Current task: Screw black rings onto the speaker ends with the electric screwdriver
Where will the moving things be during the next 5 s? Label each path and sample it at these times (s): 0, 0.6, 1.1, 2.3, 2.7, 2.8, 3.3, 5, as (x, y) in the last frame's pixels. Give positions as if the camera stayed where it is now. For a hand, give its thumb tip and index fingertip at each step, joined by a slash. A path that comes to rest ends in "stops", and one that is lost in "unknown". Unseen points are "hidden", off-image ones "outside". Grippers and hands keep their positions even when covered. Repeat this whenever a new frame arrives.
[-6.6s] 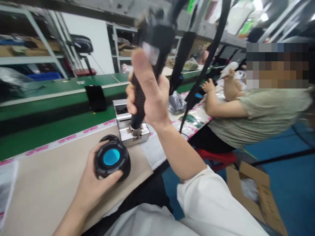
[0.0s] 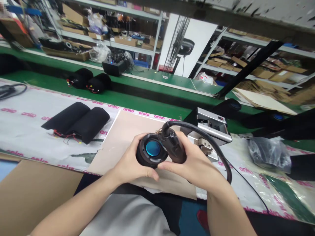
black electric screwdriver: (172, 144) (167, 142) (165, 141) (167, 142) (169, 140) (169, 141) (163, 144) outside
black speaker with blue end: (151, 151) (150, 150) (150, 151) (149, 152) (150, 153) (150, 153) (149, 153) (158, 152)
left hand: (163, 181)/(150, 135) (161, 177)/(149, 134) (158, 168)/(149, 133) (155, 177)/(149, 133) (157, 181)/(150, 134) (160, 182)/(149, 133) (161, 174)/(147, 133) (167, 167)/(158, 135)
right hand: (158, 162)/(160, 134) (160, 164)/(156, 131) (158, 163)/(155, 129) (157, 164)/(156, 134) (154, 168)/(155, 131) (154, 168)/(155, 131) (155, 164)/(154, 134) outside

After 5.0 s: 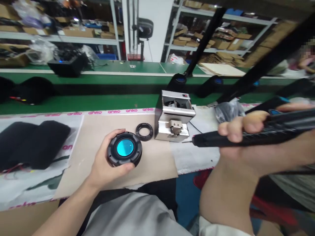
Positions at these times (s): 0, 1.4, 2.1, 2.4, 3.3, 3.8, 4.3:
black electric screwdriver: (258, 131) (227, 55) (176, 61) (251, 70) hidden hidden (241, 83)
black speaker with blue end: (125, 149) (149, 147) stops
black plastic ring: (125, 147) (149, 145) stops
left hand: (136, 162)/(123, 132) (159, 161)/(149, 130) stops

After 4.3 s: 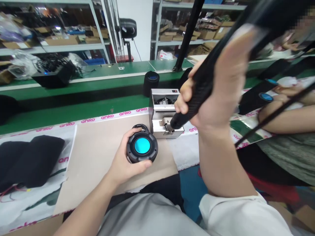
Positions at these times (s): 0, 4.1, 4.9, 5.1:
black electric screwdriver: (214, 72) hidden hidden (149, 136)
black speaker with blue end: (142, 147) (169, 80) stops
black speaker with blue end: hidden (132, 85) (111, 156) (111, 156)
black plastic ring: (142, 146) (170, 76) stops
left hand: (153, 161)/(140, 130) (136, 82)/(128, 75) (123, 168)/(99, 137) (123, 171)/(104, 139)

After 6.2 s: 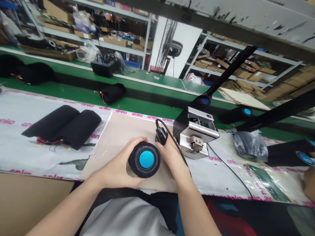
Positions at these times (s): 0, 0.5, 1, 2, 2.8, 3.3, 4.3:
black electric screwdriver: (161, 136) (173, 151) (175, 151) (172, 165) (173, 165) (173, 167) (268, 166)
black plastic ring: (157, 147) (153, 153) (150, 156) (147, 158) (147, 157) (147, 158) (143, 161)
left hand: (144, 178)/(145, 139) (153, 176)/(149, 139) (149, 181)/(147, 138) (143, 185)/(145, 135) (140, 189)/(144, 136) (142, 185)/(146, 137) (154, 176)/(145, 143)
right hand: (159, 142)/(163, 132) (151, 166)/(161, 140) (163, 179)/(159, 136) (147, 177)/(161, 146) (145, 176)/(160, 145) (145, 175)/(159, 146) outside/(295, 154)

